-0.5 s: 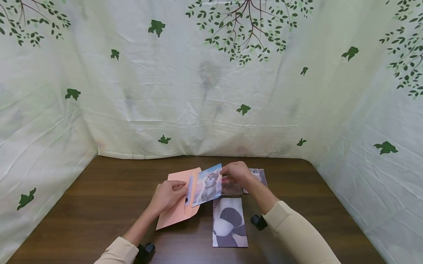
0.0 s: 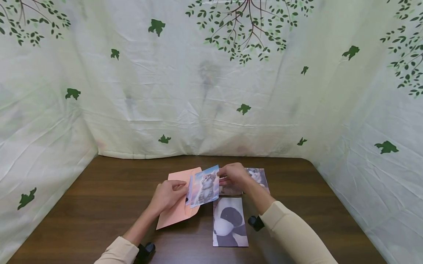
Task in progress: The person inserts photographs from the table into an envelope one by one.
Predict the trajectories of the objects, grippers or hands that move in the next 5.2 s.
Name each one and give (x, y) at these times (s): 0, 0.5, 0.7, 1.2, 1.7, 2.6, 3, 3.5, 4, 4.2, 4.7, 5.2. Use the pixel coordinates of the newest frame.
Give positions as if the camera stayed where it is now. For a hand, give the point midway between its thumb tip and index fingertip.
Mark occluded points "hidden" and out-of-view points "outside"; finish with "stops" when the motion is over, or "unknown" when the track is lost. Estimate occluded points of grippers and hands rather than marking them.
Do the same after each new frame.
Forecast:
kitten photo with blue and pink background: (204, 186) (204, 186) (204, 185) (200, 188) (198, 189) (194, 191) (193, 193) (192, 194) stops
right hand: (211, 173) (210, 173) (210, 171) (207, 173) (203, 176) (195, 179) (193, 181) (190, 182) (187, 182) stops

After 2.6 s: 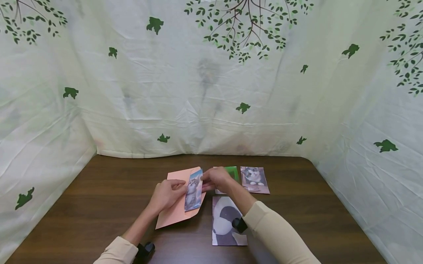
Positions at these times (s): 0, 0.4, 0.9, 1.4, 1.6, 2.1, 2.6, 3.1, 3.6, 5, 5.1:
right hand: (194, 178) (192, 180) (189, 181) (186, 182) (185, 182) (185, 182) (183, 181) (184, 181) (198, 174) (259, 171) (262, 173)

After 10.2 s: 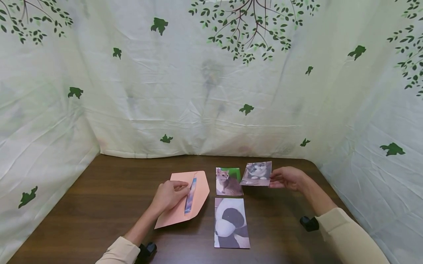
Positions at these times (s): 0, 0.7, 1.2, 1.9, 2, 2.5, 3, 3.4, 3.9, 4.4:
gray and white pet photo: (256, 174) (245, 176) (232, 177) (217, 182) (215, 184) (209, 189) (203, 191) (199, 191) (196, 191) (193, 193)
right hand: (263, 175) (252, 176) (239, 177) (224, 181) (222, 183) (216, 187) (210, 187) (205, 188) (199, 189) (194, 191)

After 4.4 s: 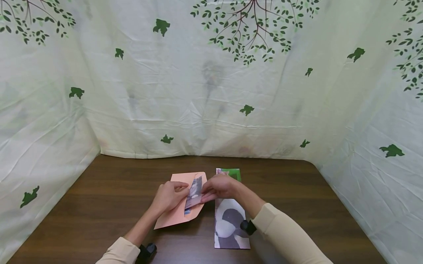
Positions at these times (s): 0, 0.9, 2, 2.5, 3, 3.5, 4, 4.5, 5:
right hand: (194, 191) (188, 195) (185, 197) (185, 194) (200, 186) (219, 185) (234, 189) (240, 195) (238, 199)

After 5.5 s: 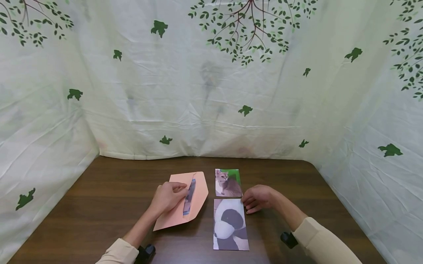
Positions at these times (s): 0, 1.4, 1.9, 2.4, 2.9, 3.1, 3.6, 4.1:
black and white panda photo: (230, 224) (232, 204) (227, 193) (217, 189) (207, 193) (205, 195) (202, 195) (200, 196)
right hand: (235, 201) (237, 185) (234, 176) (226, 173) (217, 177) (215, 178) (211, 179) (207, 179)

